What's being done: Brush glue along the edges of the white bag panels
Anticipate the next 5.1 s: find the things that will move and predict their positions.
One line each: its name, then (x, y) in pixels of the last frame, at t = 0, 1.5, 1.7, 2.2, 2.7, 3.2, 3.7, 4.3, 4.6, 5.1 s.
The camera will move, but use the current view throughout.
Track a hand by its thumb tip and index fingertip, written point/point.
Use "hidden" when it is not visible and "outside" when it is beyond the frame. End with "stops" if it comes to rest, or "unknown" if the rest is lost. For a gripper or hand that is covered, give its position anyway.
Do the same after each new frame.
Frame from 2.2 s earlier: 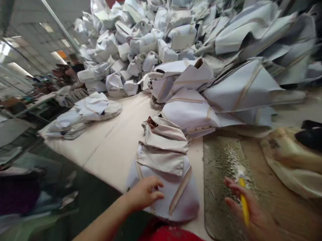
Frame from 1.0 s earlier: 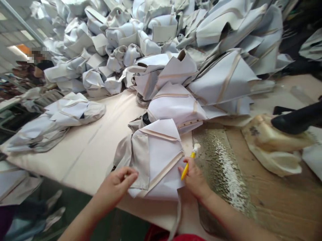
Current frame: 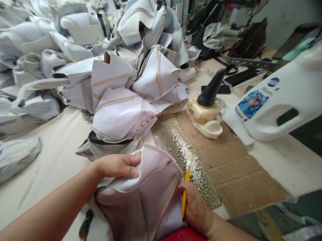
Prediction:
yellow-handled glue brush: (186, 187) (232, 125) (235, 122) (234, 138) (240, 125) (242, 136) (234, 132) (188, 140) (174, 121) (179, 129)
white bag with beige seams and grey lining: (141, 197) (154, 169) (154, 169) (154, 170) (154, 168) (154, 171) (152, 179) (150, 179) (150, 182) (148, 183)
right hand: (183, 195)/(178, 188) (223, 122)/(221, 126) (224, 122)/(223, 128) (227, 137)/(224, 135) (233, 121)/(235, 129) (236, 134)/(234, 133) (218, 130)/(219, 132) (182, 137)/(185, 143) (171, 123)/(172, 127) (174, 130)/(175, 134)

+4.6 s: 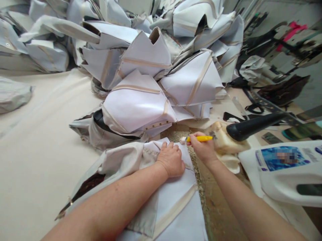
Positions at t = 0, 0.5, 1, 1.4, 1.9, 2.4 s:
yellow-handled glue brush: (196, 139) (202, 151) (210, 172) (214, 173) (217, 182) (232, 207)
left hand: (185, 163)/(180, 155) (176, 165)/(178, 158) (178, 163)/(178, 158) stops
right hand: (192, 139)/(191, 144) (196, 150)/(195, 155) (202, 167)/(204, 177) (207, 168)/(207, 177) (210, 178)/(211, 188) (217, 196)/(218, 209)

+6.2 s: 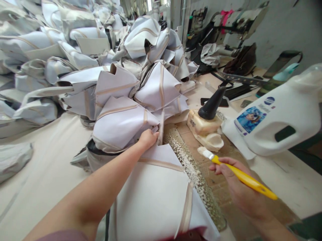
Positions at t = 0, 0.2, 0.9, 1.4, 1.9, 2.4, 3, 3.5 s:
yellow-handled glue brush: (234, 171) (211, 158) (182, 152) (190, 170) (192, 165) (198, 170) (211, 186) (233, 224)
white bag with beige seams and grey lining: (151, 197) (151, 197) (151, 207) (153, 212) (148, 206) (145, 203) (141, 197) (142, 197)
left hand: (159, 134)/(157, 135) (166, 161)/(166, 151) (168, 169)/(167, 159) (169, 173)/(169, 164) (175, 192)/(174, 175) (176, 193)/(175, 176) (195, 238)/(191, 212) (191, 232)/(191, 210)
right hand: (220, 164)/(219, 161) (201, 153)/(201, 155) (173, 148)/(179, 158) (180, 165)/(187, 175) (183, 162)/(187, 171) (189, 169)/(192, 178) (197, 179)/(204, 191) (214, 208)/(222, 225)

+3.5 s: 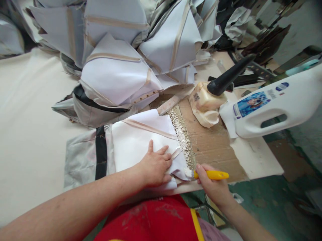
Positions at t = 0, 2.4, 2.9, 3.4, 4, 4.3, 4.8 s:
yellow-handled glue brush: (207, 175) hidden hidden (226, 144) (186, 148) (189, 162) (194, 158)
white bag with beige seams and grey lining: (128, 155) outside outside outside outside outside hidden
white bag with beige seams and grey lining: (113, 80) (113, 80) (107, 94) (119, 118) (137, 153) (144, 153) (145, 153)

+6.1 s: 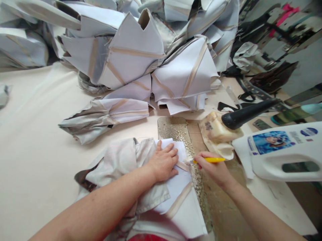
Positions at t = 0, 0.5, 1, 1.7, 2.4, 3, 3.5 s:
yellow-handled glue brush: (205, 160) (211, 170) (214, 175) (216, 173) (220, 198) (217, 212) (221, 221)
white bag with beige seams and grey lining: (148, 187) (147, 187) (148, 186) (145, 185) (142, 181) stops
left hand: (178, 173)/(179, 160) (178, 173)/(179, 161) (179, 173)/(179, 161) (179, 173)/(179, 161) (187, 215)/(185, 189) (185, 213)/(184, 190) (185, 211)/(186, 202)
right hand: (195, 155)/(197, 164) (199, 168)/(200, 176) (201, 171)/(196, 172) (201, 169)/(197, 169) (207, 191)/(203, 195) (207, 205)/(203, 211) (209, 213)/(204, 216)

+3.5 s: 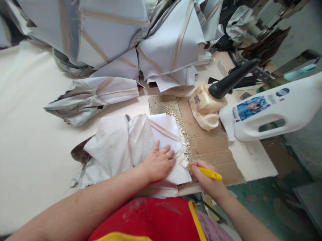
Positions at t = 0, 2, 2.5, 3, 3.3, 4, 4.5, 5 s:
yellow-handled glue brush: (201, 170) (241, 164) (236, 154) (189, 110) (190, 127) (188, 105) (188, 118) (193, 124)
white bag with beige seams and grey lining: (137, 154) hidden (146, 137) (141, 139) (141, 137) (138, 137) (139, 139) (138, 139)
right hand: (193, 166)/(189, 170) (239, 158)/(236, 163) (229, 146)/(225, 148) (184, 107)/(182, 111) (184, 122)/(184, 128) (181, 104)/(182, 111) (182, 113)/(184, 120) (186, 120)/(186, 128)

